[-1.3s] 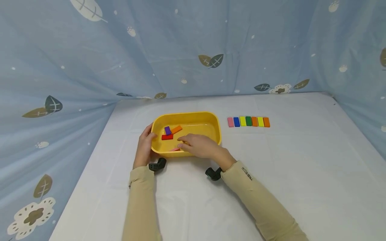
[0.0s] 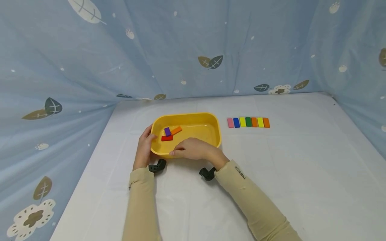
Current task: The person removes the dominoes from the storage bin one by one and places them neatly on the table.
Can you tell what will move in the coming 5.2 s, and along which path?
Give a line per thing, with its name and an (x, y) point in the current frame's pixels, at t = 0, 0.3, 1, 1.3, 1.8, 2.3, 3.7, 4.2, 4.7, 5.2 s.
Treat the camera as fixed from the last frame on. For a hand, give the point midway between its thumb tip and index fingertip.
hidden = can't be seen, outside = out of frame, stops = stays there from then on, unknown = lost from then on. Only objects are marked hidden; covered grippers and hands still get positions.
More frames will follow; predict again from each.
pink domino: hidden (179, 150) (188, 138) (205, 126) (230, 113) (255, 111) (274, 122) stops
right hand: (172, 158) (172, 157) (186, 137) (203, 125) (229, 111) (256, 107) (277, 118) stops

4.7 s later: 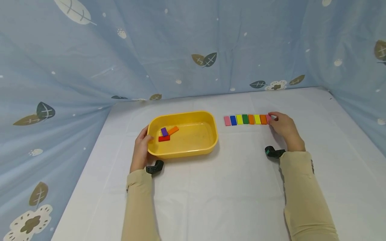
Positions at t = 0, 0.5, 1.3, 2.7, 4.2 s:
right hand: (270, 117) (272, 116) (265, 101) (192, 136) (162, 142)

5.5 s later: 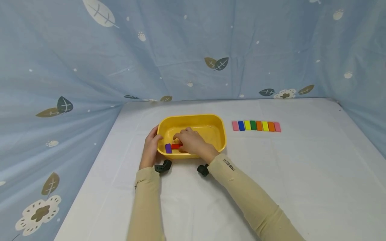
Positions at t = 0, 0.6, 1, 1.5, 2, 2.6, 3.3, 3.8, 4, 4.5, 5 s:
red domino: (176, 146) (174, 146) (180, 135) (204, 134) (235, 116) (266, 112) (286, 120) (287, 124) stops
right hand: (175, 146) (176, 146) (179, 136) (202, 134) (233, 114) (266, 108) (288, 116) (291, 120) (290, 122) (287, 124) (286, 124)

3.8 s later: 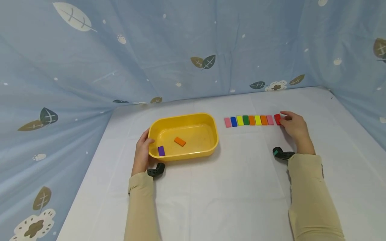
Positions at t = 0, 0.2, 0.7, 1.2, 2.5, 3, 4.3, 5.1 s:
right hand: (283, 115) (282, 116) (279, 119) (278, 119) (281, 108) (258, 102) (189, 139) (173, 144)

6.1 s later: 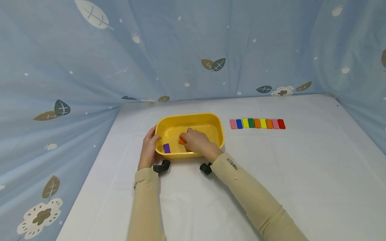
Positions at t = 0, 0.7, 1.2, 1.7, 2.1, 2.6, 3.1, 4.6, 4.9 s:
orange domino: (182, 141) (179, 133) (194, 137) (207, 133) (228, 117) (255, 110) (279, 112) (290, 122) (289, 122)
right hand: (181, 143) (179, 139) (193, 143) (206, 136) (226, 119) (254, 111) (280, 111) (293, 124) (292, 124)

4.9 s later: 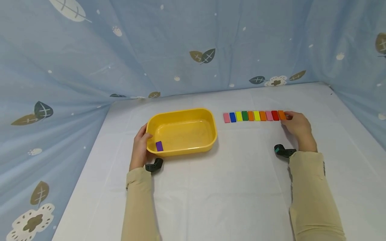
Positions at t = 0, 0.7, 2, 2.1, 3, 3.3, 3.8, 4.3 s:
right hand: (285, 116) (290, 115) (236, 106) (229, 108) (184, 139) (170, 145) (156, 146) (151, 151)

